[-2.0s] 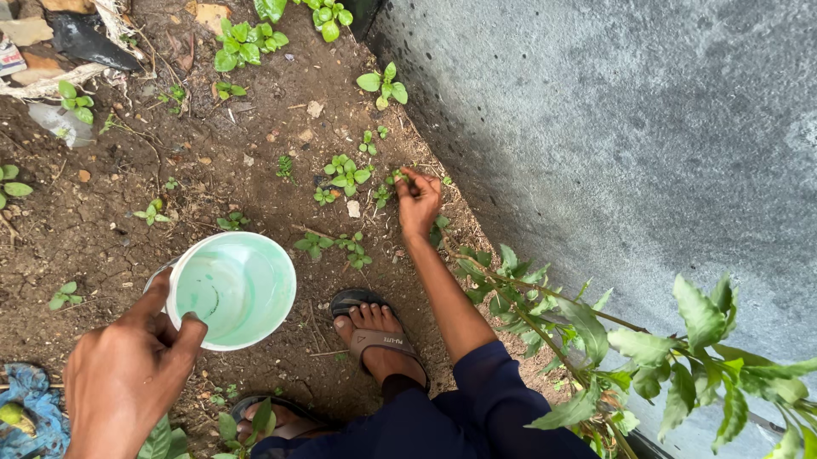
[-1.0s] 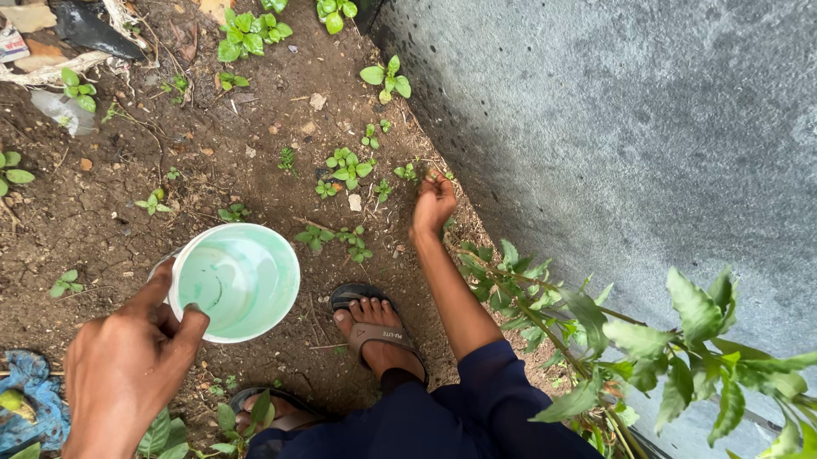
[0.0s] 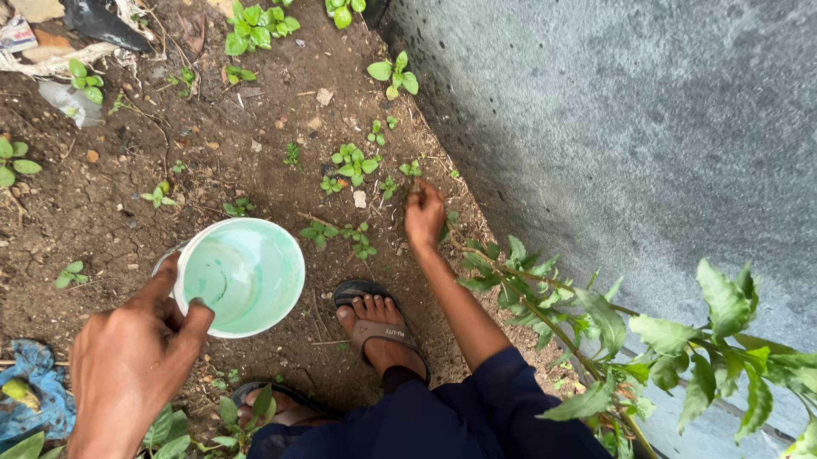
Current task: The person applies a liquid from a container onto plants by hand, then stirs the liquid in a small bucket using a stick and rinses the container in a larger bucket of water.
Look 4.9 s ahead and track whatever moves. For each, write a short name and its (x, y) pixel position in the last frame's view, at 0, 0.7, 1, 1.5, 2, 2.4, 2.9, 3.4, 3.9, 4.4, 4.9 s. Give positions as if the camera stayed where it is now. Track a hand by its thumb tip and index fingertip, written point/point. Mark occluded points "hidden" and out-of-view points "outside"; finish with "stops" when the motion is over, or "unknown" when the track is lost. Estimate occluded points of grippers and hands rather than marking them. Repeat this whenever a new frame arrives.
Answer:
white plastic container with mint-green inside: (234, 277) (233, 275) (237, 268) (246, 259) (243, 272) (306, 257) (288, 257) (286, 258) (254, 218) (259, 194) (217, 218)
left hand: (196, 314)/(166, 268) (199, 312)/(165, 265) (203, 305)/(171, 260) (211, 291)/(181, 246) (220, 300)/(187, 248) (271, 282)/(263, 224) (273, 289)/(258, 225) (295, 270)/(298, 211) (304, 198)/(305, 160) (232, 206)/(219, 135) (186, 232)/(167, 168)
right hand: (417, 199)/(416, 186) (409, 176)/(412, 172) (414, 178)/(413, 170) (410, 177)/(411, 171) (418, 191)/(412, 186) (405, 176)/(397, 180) (403, 195)/(396, 201) (364, 176)/(358, 186) (359, 155)/(352, 160) outside (473, 48)/(457, 23)

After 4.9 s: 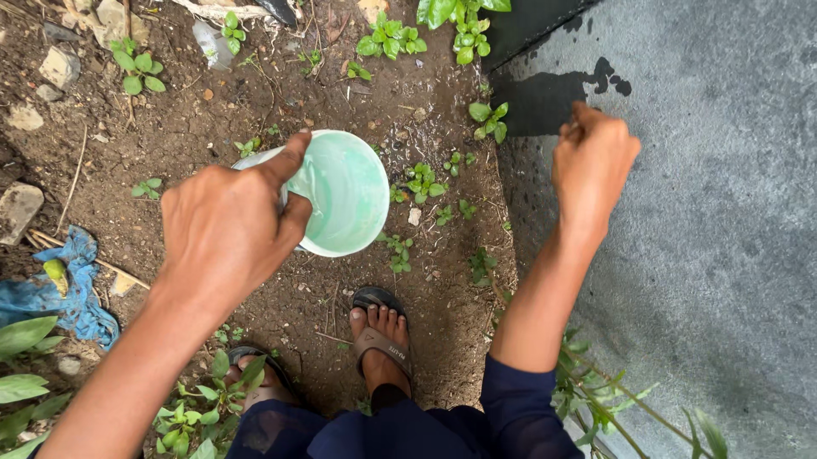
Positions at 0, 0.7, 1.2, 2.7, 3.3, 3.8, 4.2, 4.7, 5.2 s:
white plastic container with mint-green inside: (315, 194) (321, 199) (305, 203) (315, 216) (296, 230) (299, 188) (311, 199) (281, 228) (200, 331)
left hand: (287, 196)/(294, 136) (340, 190)/(354, 142) (349, 202)/(356, 168) (315, 203)/(335, 152) (320, 213)/(329, 163) (272, 191)/(287, 125) (268, 197)/(296, 139) (239, 257)/(233, 182) (191, 422)/(96, 337)
right hand: (584, 128)/(577, 103) (433, 144)/(417, 154) (410, 162)/(401, 165) (439, 154)/(434, 150) (408, 169)/(406, 171) (469, 140)/(456, 143) (515, 145)/(505, 131) (326, 192)/(331, 189) (222, 288)/(229, 287)

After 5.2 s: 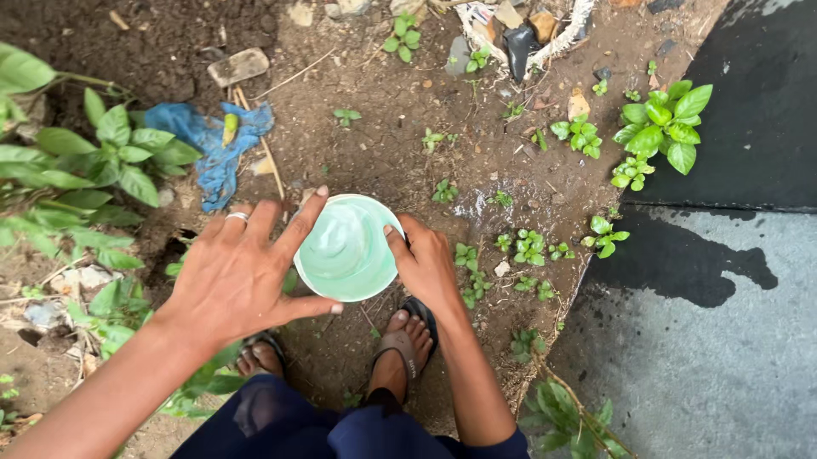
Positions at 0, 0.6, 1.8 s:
white plastic container with mint-green inside: (347, 247) (291, 295) (377, 188)
left hand: (323, 310)/(309, 201) (276, 348)/(250, 227) (375, 239)/(394, 150)
right hand: (390, 228)/(387, 230) (342, 271)/(342, 262) (365, 156)/(346, 170)

